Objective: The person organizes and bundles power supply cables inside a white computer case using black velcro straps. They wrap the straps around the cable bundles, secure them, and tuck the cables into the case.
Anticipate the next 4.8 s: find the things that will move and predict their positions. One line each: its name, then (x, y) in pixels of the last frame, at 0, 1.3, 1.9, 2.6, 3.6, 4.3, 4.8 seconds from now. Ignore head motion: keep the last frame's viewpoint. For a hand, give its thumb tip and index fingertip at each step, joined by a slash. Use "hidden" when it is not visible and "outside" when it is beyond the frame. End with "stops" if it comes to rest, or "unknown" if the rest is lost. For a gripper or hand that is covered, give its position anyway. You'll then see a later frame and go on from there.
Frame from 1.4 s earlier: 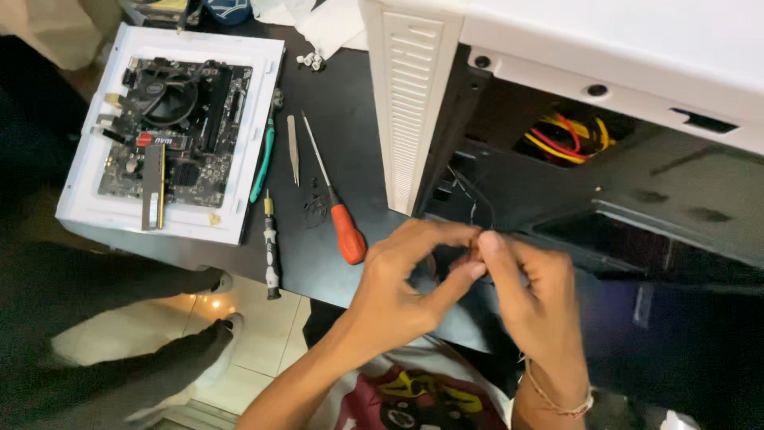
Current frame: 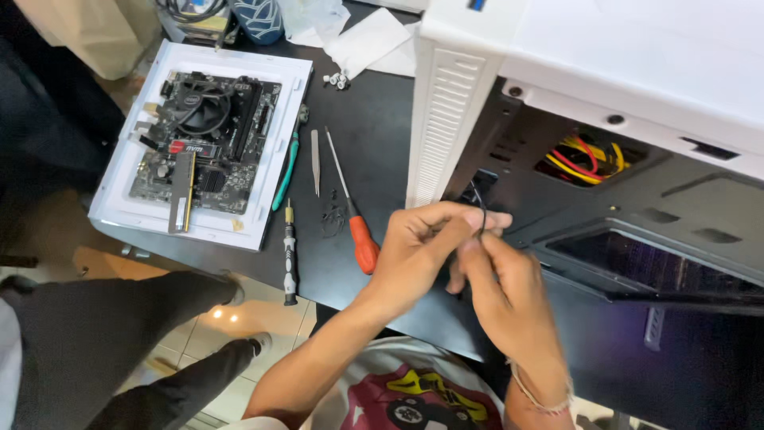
black cable bundle: (475, 227) (473, 227) (469, 200) (460, 220) (464, 220) (462, 211) (471, 204)
left hand: (475, 216)/(491, 230) (455, 237)/(473, 209) (450, 271)/(459, 257) (431, 259)/(447, 221) (455, 242)/(486, 225) (461, 241)/(457, 212) (456, 230)/(472, 214)
right hand: (468, 245)/(462, 283) (478, 241)/(476, 239) (452, 206)/(445, 227) (480, 230)/(492, 210) (500, 225)/(509, 222) (489, 237)/(481, 233) (479, 234)/(483, 230)

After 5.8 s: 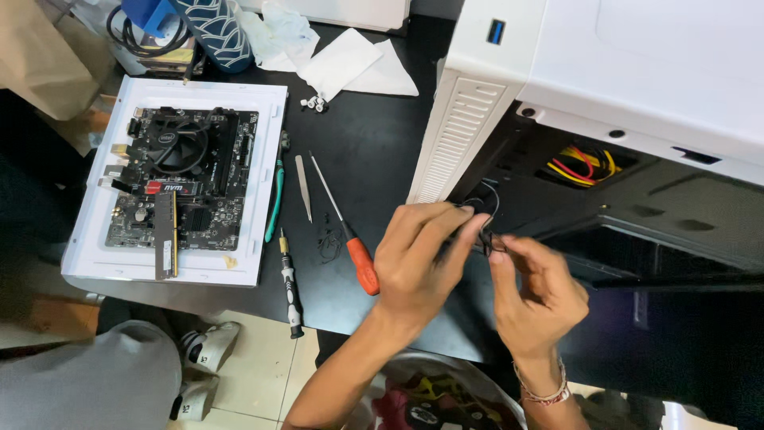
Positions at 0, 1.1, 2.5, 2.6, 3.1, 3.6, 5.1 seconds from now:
black cable bundle: (481, 222) (473, 208) (476, 210) (482, 206) (489, 202) (488, 197) (488, 192)
left hand: (481, 216)/(469, 216) (444, 226)/(458, 219) (455, 234)/(460, 220) (462, 230)/(479, 218) (461, 249)/(472, 193) (430, 250)/(475, 216) (463, 264)/(472, 190)
right hand: (500, 249)/(511, 242) (483, 210)/(480, 219) (477, 202)/(472, 211) (488, 211)/(478, 220) (476, 244)/(479, 222) (461, 264)/(471, 212) (478, 262)/(483, 234)

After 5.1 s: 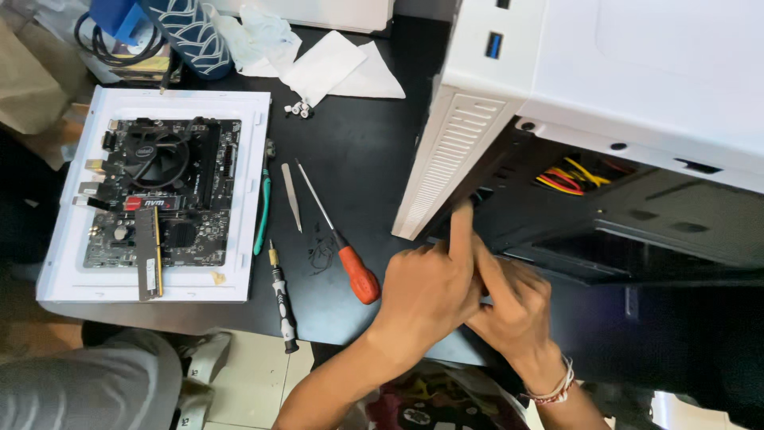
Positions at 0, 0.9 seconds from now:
left hand: (458, 271)/(464, 196) (586, 314)/(609, 260)
right hand: (472, 268)/(476, 240) (622, 308)/(697, 279)

